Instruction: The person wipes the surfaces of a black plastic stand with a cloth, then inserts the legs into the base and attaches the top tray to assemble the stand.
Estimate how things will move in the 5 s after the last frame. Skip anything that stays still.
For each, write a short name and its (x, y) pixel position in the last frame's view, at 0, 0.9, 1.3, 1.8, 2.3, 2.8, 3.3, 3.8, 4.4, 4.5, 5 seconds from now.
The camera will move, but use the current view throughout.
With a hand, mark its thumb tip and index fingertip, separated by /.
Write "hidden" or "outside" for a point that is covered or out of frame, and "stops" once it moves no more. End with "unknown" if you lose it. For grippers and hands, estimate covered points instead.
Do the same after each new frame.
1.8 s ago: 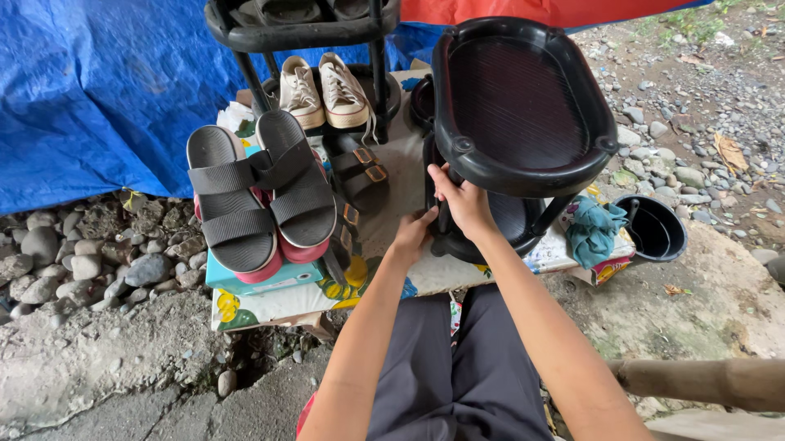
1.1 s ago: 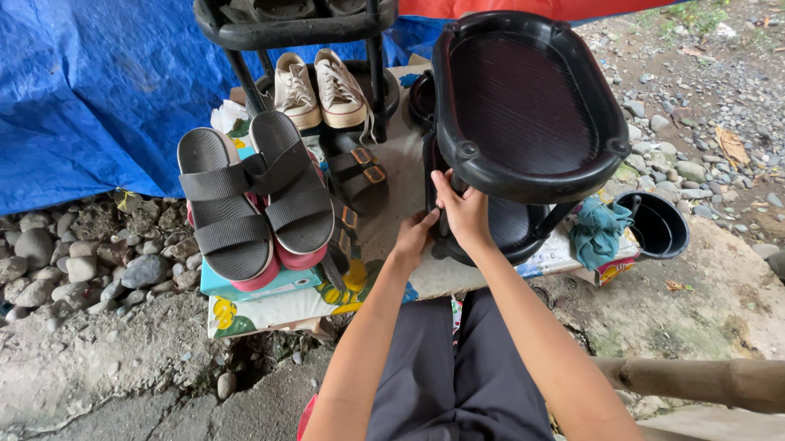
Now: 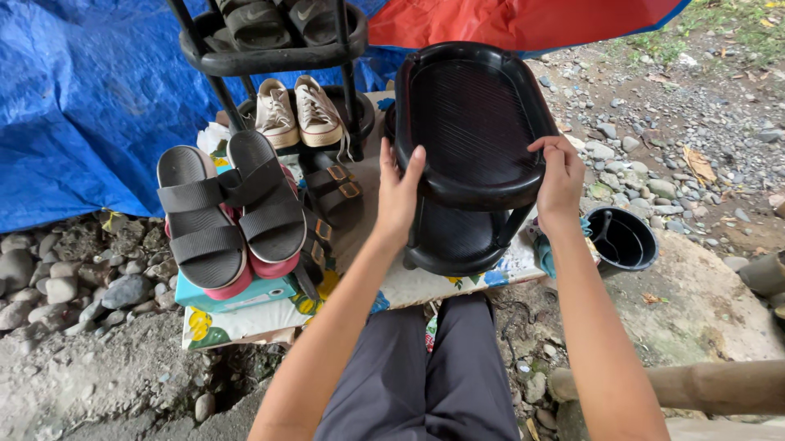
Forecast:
black two-tier plastic stand: (470, 156) (435, 156) (439, 152) (459, 141) (460, 147) (459, 148) (451, 147) (434, 156) (427, 164) (423, 163) (406, 165)
left hand: (421, 150)/(384, 139) (384, 150)/(324, 143) (385, 160)/(329, 140) (363, 104)/(340, 85) (370, 97)/(345, 75) (374, 103)/(347, 80) (366, 201)/(351, 192) (364, 235)/(349, 230) (362, 238)/(335, 220) (362, 243)/(331, 224) (378, 271)/(349, 262)
right hand: (550, 148)/(533, 154) (506, 150)/(526, 129) (534, 97)/(531, 94) (561, 119)/(577, 104) (564, 112)/(582, 88) (560, 120)/(569, 94) (529, 196)/(524, 194) (517, 196)/(500, 192) (457, 225)/(499, 211) (455, 223)/(491, 207) (467, 201)/(477, 191)

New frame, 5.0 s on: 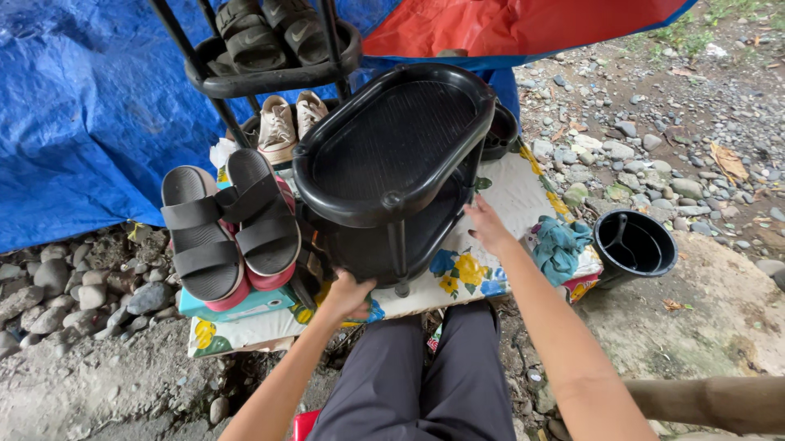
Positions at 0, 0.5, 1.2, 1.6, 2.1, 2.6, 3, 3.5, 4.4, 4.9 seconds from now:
black two-tier plastic stand: (395, 174) (391, 158) (391, 158) (391, 158) (391, 158) (391, 158) (391, 158) (394, 178) (437, 124) (438, 109)
black oval plastic tray: (499, 130) (499, 130) (467, 144) (471, 148) (493, 154) (539, 159) (579, 171) (573, 199) (601, 195) (597, 201)
black plastic leg tube: hidden hidden hidden hidden (465, 160) (511, 144) (542, 149) (539, 173) (569, 170) (566, 177)
left hand: (374, 278)/(347, 269) (512, 193)/(488, 186) (452, 166)/(446, 179) (459, 172)/(450, 189) (488, 184)/(463, 192) (525, 190)/(511, 192) (446, 251)/(450, 245) (378, 258)/(330, 254) (390, 204)/(357, 192) (403, 202)/(375, 188)
right hand: (466, 206)/(478, 195) (537, 169)/(530, 168) (507, 163)/(504, 164) (526, 168)/(526, 169) (540, 182)/(540, 184) (593, 200)/(601, 198) (639, 218)/(653, 212) (629, 249)/(642, 242) (653, 249)/(666, 246) (650, 256)/(667, 251)

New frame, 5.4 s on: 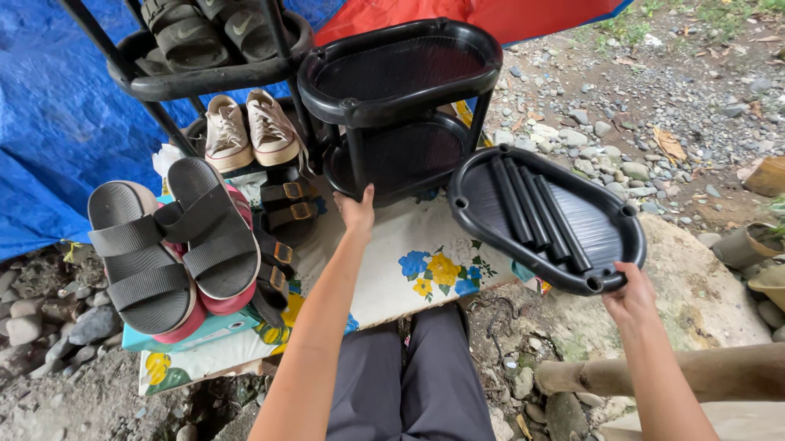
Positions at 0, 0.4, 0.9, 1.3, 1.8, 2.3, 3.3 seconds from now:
black two-tier plastic stand: (400, 108) (405, 100) (416, 91) stops
black oval plastic tray: (546, 219) (502, 238) (453, 240) (424, 242) (421, 251) (413, 251) (413, 251)
black plastic leg tube: (510, 201) (465, 231) (423, 243) (397, 246) (392, 254) stops
teal cloth: (525, 272) (525, 272) (525, 272) (525, 272) (525, 272) (533, 233) (481, 240)
left hand: (371, 185)/(333, 192) (370, 183)/(333, 180) (374, 170)/(343, 161) (355, 199)/(343, 191) (345, 255)/(343, 230) (398, 257)/(388, 241) (406, 258)/(386, 242)
right hand: (617, 260)/(626, 259) (583, 264)/(584, 259) (534, 254)/(535, 238) (503, 251)/(504, 236) (500, 245)/(499, 241) (518, 256)/(527, 230) (482, 235)/(484, 230)

